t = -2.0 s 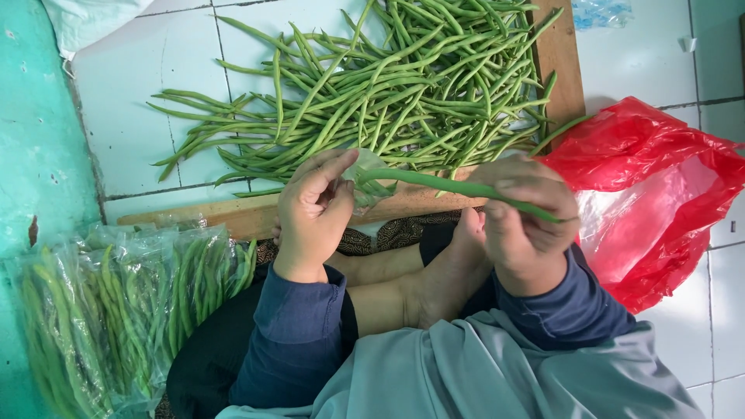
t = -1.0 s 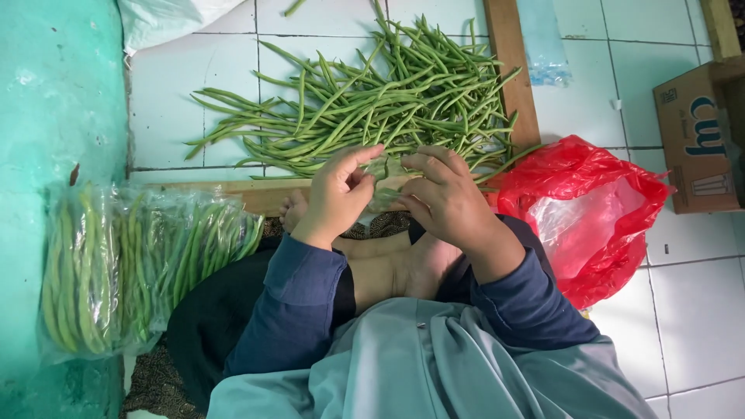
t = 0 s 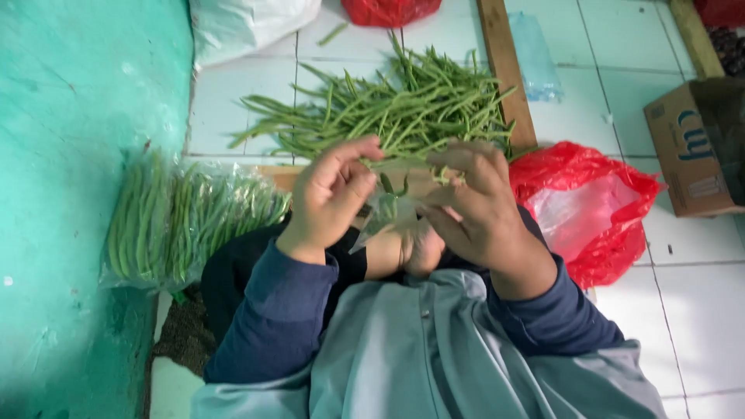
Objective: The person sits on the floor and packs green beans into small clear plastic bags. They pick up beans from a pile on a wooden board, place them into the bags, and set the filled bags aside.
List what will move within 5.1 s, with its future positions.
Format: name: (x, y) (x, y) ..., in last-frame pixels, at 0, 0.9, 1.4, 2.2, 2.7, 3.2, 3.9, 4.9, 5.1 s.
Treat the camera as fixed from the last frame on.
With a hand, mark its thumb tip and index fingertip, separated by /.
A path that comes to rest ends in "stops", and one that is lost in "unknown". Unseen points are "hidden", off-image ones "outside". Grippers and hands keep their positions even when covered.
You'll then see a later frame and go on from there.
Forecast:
clear plastic bag of green beans: (393, 204) (406, 228) (450, 257) (521, 271) (533, 241) (486, 147) (429, 107) (398, 110) (403, 124)
left hand: (371, 172)/(379, 144) (414, 251)/(422, 235) (436, 272)/(413, 298) (362, 210)/(353, 213) (422, 230)/(408, 204) (400, 124)/(432, 162) (365, 123)/(380, 116) (390, 126)/(387, 116) (390, 124)/(393, 117)
right hand: (417, 206)/(428, 199) (459, 213)/(474, 171) (456, 273)/(449, 227) (532, 267)/(529, 259) (538, 237)/(543, 224) (526, 132)/(529, 125) (477, 112)/(481, 112) (433, 131)/(436, 126) (419, 150)/(421, 145)

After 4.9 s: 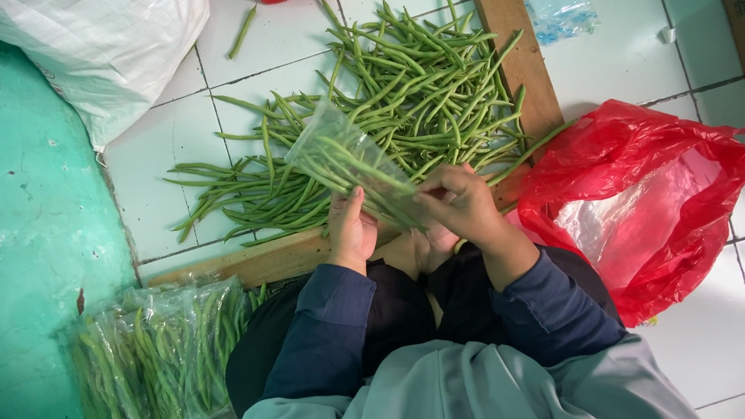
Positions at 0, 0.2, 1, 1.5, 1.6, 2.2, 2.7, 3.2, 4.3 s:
clear plastic bag of green beans: (361, 170) (374, 187) (372, 185) (355, 185) (354, 184) (301, 177) (313, 174) (339, 176) (324, 174)
green bean: hidden hidden hidden hidden hidden (525, 159) (413, 163) (348, 165) (330, 162)
left hand: (357, 187)/(351, 168) (357, 186)/(360, 166) (369, 192)/(362, 172) (344, 188)/(334, 168) (342, 189)/(332, 168) (281, 195)/(275, 207) (295, 198)/(289, 189) (318, 187)/(308, 175) (300, 192)/(294, 182)
right hand: (415, 198)/(418, 192) (403, 228)/(404, 223) (400, 205)/(403, 200) (475, 125)/(499, 108) (473, 128)/(488, 115) (589, 157)/(591, 150) (484, 176)/(495, 162) (414, 191)/(414, 177) (466, 147)/(464, 135)

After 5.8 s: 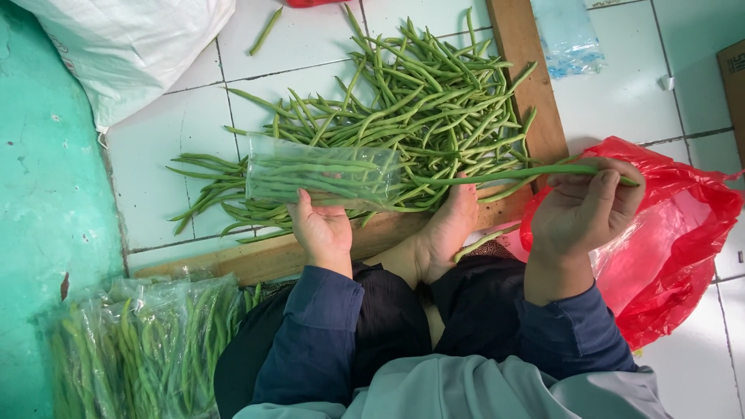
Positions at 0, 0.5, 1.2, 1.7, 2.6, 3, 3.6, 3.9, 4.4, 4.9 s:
clear plastic bag of green beans: (322, 176) (319, 177) (326, 175) (340, 175) (370, 182) (408, 197) (425, 194) (407, 185) (420, 201) (415, 215)
long green bean: (524, 173) (504, 169) (467, 160) (375, 169) (376, 173) hidden hidden hidden hidden hidden
left hand: (302, 193)/(285, 207) (301, 194)/(283, 209) (304, 191)/(290, 194) (313, 196)/(308, 187) (346, 191)/(335, 170) (371, 192)/(362, 168) (411, 212)/(411, 202) (393, 200)/(391, 195) (404, 209)/(399, 191) (399, 210)/(407, 207)
right hand: (613, 173)/(604, 165) (589, 169)/(579, 160) (557, 167)/(551, 159) (443, 196)/(453, 190) (450, 177)/(455, 154) (433, 209)/(429, 188) (447, 187)/(447, 191) (418, 208)/(418, 194) (417, 213)/(421, 192) (430, 209)/(427, 204)

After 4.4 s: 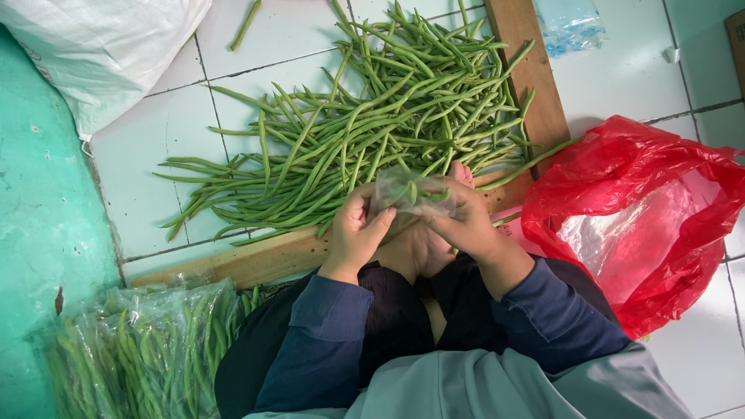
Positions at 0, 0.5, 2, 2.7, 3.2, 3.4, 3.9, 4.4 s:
clear plastic bag of green beans: (412, 198) (406, 214) (402, 210) (407, 214) (402, 220) (402, 243) outside outside
left hand: (396, 207)/(390, 189) (389, 210)/(398, 206) (378, 201)/(380, 197) (384, 210)/(396, 212) (387, 225)/(387, 226) (387, 246)/(384, 244) outside outside
right hand: (409, 210)/(412, 189) (421, 207)/(419, 202) (426, 205)/(419, 189) (433, 201)/(424, 207) (422, 221)/(418, 217) (418, 240)/(415, 236) outside outside/(471, 397)

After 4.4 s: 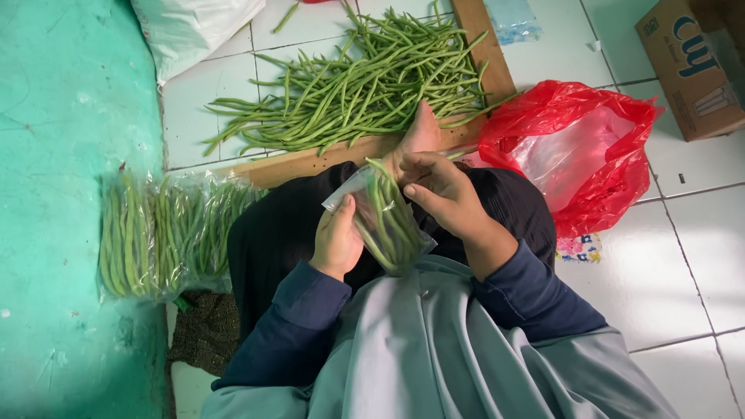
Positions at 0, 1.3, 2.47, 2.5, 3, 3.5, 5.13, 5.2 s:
clear plastic bag of green beans: (382, 216) (347, 239) (124, 236) stops
pale green bean: hidden (443, 158) (443, 158) (443, 158) (443, 158) (443, 158) (435, 134) (416, 111)
left hand: (354, 191)/(374, 181) (346, 272)/(328, 220) (207, 295)/(175, 299) (210, 293)/(179, 297) (218, 293)/(191, 294) (281, 291)/(253, 268) (402, 138)/(412, 126) (388, 121)/(397, 109)
right hand: (404, 187)/(407, 160) (405, 209)/(402, 206) (172, 181)/(166, 160) (174, 184)/(166, 160) (192, 184)/(181, 151) (328, 251)/(312, 221) (523, 200)/(526, 185) (524, 199)/(527, 184)

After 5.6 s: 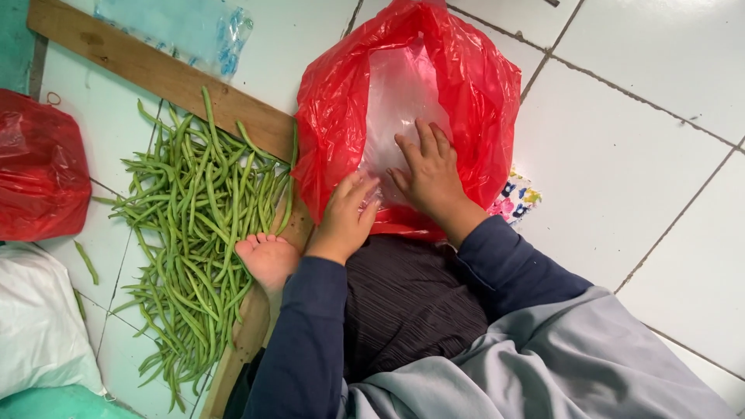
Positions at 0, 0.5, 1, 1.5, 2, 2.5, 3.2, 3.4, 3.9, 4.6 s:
empty clear plastic bag: (398, 128) (394, 144) (358, 240) (233, 381) (239, 342) (189, 314) (198, 316) (200, 321) (202, 337) (175, 350)
left hand: (376, 207)/(373, 182) (373, 196)/(360, 171) (323, 331)/(336, 312) outside (166, 415)/(152, 414) outside/(126, 388) (144, 386)/(145, 372) (166, 377)/(154, 360) (183, 352)/(187, 328) (166, 352)/(172, 340)
right hand: (393, 175)/(399, 144) (393, 181)/(395, 155) (378, 215)/(383, 166) (198, 335)/(202, 307) (231, 310)/(231, 309) (205, 263)/(201, 260) (197, 269)/(185, 259) (200, 275)/(189, 264) (209, 297)/(189, 279) (215, 233)/(219, 212)

